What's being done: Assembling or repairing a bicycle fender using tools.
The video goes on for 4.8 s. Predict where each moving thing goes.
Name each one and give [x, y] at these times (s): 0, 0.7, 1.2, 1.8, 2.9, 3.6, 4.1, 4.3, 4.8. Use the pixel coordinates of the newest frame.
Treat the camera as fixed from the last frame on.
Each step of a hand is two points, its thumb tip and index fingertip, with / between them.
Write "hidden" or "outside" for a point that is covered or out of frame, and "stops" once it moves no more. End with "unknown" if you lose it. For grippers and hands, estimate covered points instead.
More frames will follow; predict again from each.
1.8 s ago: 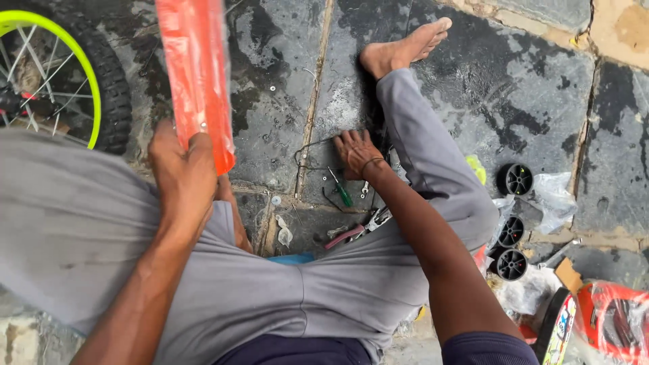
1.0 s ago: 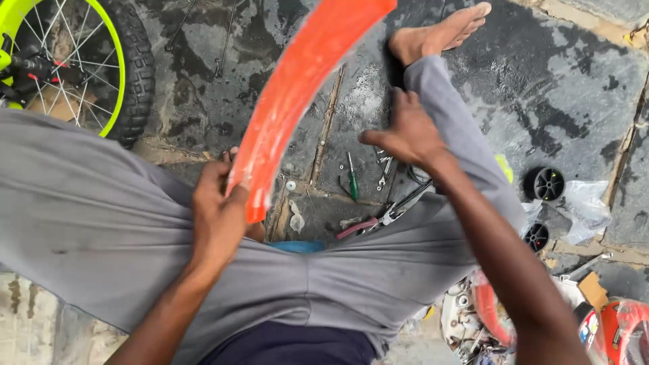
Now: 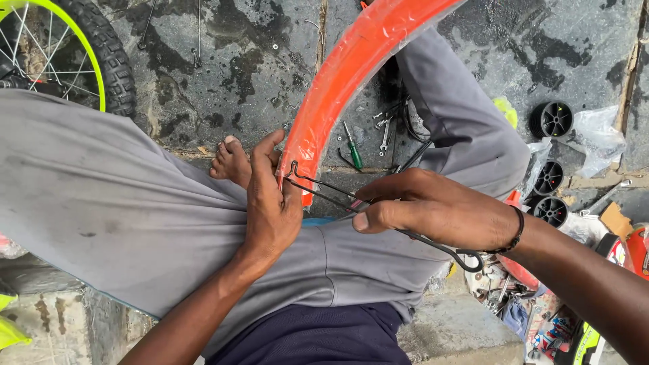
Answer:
orange plastic fender: [350, 63] [312, 69] [326, 75] [351, 92] [351, 102] [355, 102] [360, 104] [355, 101] [360, 105]
black wire fender stay: [370, 211] [334, 141] [336, 143] hidden [350, 171] [347, 163] [353, 174] [346, 163] [349, 170]
left hand: [289, 177]/[276, 132] [282, 172]/[267, 143] [281, 174]/[273, 158] [288, 181]/[289, 157] stops
right hand: [365, 222]/[355, 207] [363, 113]/[365, 139] [334, 142]/[333, 137] [307, 182]/[302, 171] [302, 190]/[299, 175] [308, 189]/[298, 174] [301, 189]/[296, 178] stops

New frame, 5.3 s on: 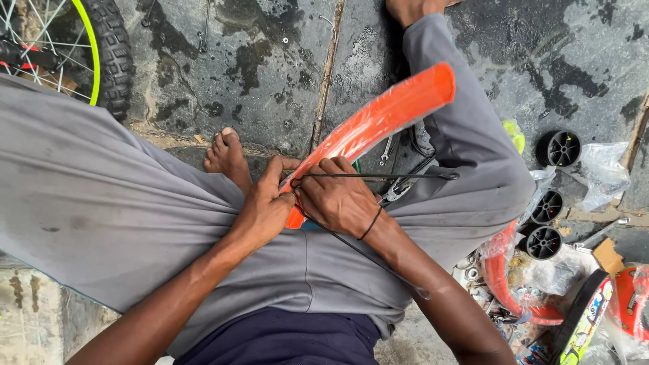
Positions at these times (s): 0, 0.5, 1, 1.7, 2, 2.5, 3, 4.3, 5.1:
orange plastic fender: [367, 127] [356, 109] [352, 102] [315, 114] [328, 111] [310, 167] [257, 190] [281, 195] [283, 193]
black wire fender stay: [355, 175] [308, 173] [329, 143] [384, 87] [423, 86] [325, 256] hidden [289, 132] [291, 130]
left hand: [289, 196]/[300, 166] [287, 195]/[294, 164] [298, 212]/[299, 177] [304, 100]/[313, 114] [260, 71]/[289, 115] [310, 268]/[332, 244] [276, 220]/[274, 189] [302, 212]/[292, 198] [303, 214]/[300, 198]
right hand: [302, 200]/[300, 184] [301, 239]/[315, 153] [351, 191]/[300, 166] [380, 114]/[350, 143] [413, 100]/[378, 141] [398, 166]/[373, 211] [426, 212]/[428, 213] [344, 292]/[356, 263] [352, 273]/[335, 274]

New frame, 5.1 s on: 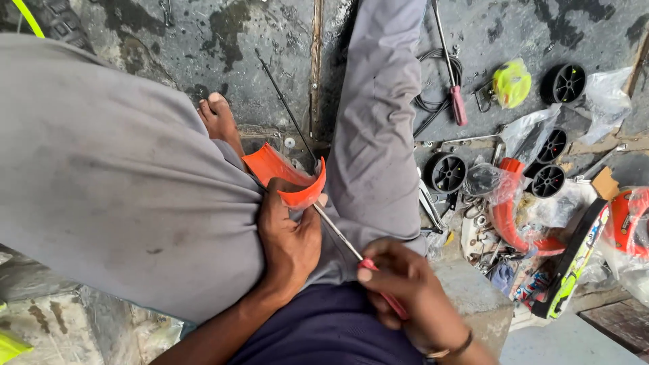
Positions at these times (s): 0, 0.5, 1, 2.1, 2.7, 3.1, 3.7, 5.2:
red-handled screwdriver: [365, 264] [364, 261] [368, 255] [377, 258] [369, 255] [370, 259] [366, 257] [367, 249]
left hand: [313, 201]/[309, 185] [310, 203]/[309, 185] [313, 198]/[313, 185] [327, 192]/[315, 185] [321, 195]/[312, 183] [315, 190]/[305, 176] stops
right hand: [374, 260]/[354, 261] [370, 255]/[374, 238] [374, 248]/[368, 258] [367, 266]/[365, 259] [366, 263]/[357, 260] [358, 261]/[358, 249] [369, 251]/[358, 250] [371, 251]/[373, 239]

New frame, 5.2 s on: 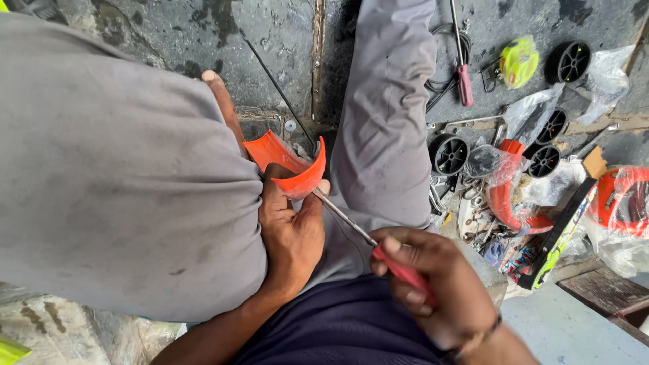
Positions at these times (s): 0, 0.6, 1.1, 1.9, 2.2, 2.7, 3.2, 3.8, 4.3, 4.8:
orange plastic fender: [290, 167] [291, 166] [289, 169] [296, 165] [290, 166] [294, 166] [295, 170] [281, 189] outside outside
red-handled screwdriver: [378, 251] [379, 252] [373, 259] [379, 254] [378, 253] [373, 261] [378, 260] [388, 269] hidden hidden
left hand: [322, 187]/[317, 175] [320, 179]/[313, 172] [325, 183]/[313, 177] [319, 186]/[316, 175] [326, 187]/[317, 176] [320, 179]/[311, 169] [325, 181]/[314, 174] [307, 194]/[310, 175] outside outside
right hand: [383, 255]/[384, 241] [376, 243]/[374, 227] [367, 270]/[372, 239] [380, 256]/[372, 243] [368, 274]/[375, 264] [378, 245]/[366, 239] [364, 263]/[366, 242] [417, 236]/[400, 233] unknown

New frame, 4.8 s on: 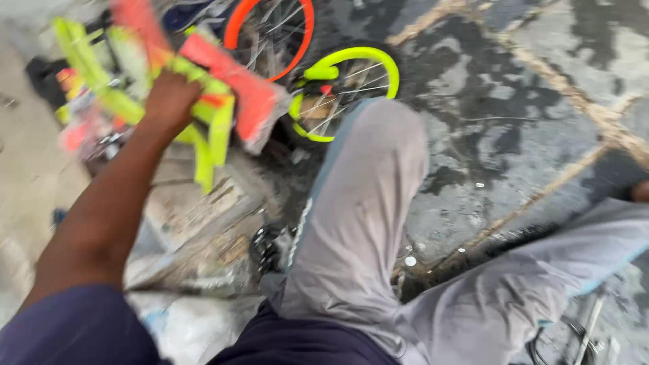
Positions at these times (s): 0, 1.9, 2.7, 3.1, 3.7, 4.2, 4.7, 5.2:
left hand: [181, 107]/[190, 96] outside [464, 303]/[547, 287] [486, 287]/[561, 278] [582, 320]/[637, 333] [598, 225]/[585, 193] outside [459, 131]/[467, 127]
right hand: [468, 344]/[478, 335] outside outside outside outside outside outside outside

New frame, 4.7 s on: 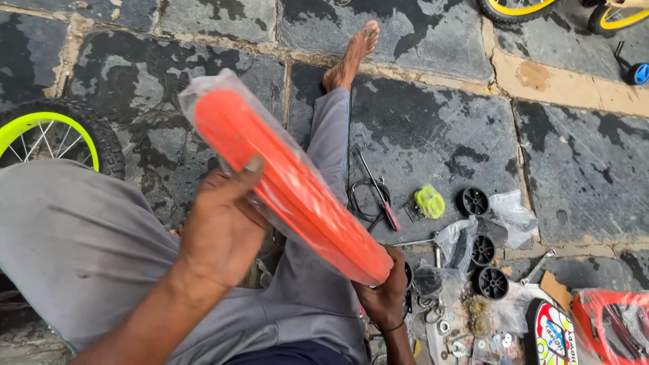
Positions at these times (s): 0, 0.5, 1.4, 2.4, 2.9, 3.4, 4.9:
orange fender in plastic wrap: [289, 188] [273, 215] [217, 207] [235, 211] [238, 201] [242, 209] [256, 205]
left hand: [259, 160]/[271, 152] [99, 176]/[118, 164] [219, 192]/[219, 185] [226, 180]/[230, 181] [239, 244]/[251, 243] [260, 272]/[261, 254] [274, 275]/[273, 266]
right hand: [354, 269]/[379, 249] [398, 264]/[398, 226] [271, 196]/[262, 193] [268, 235]/[266, 224] [263, 233]/[254, 235] [264, 253]/[261, 254] [308, 292]/[312, 279]

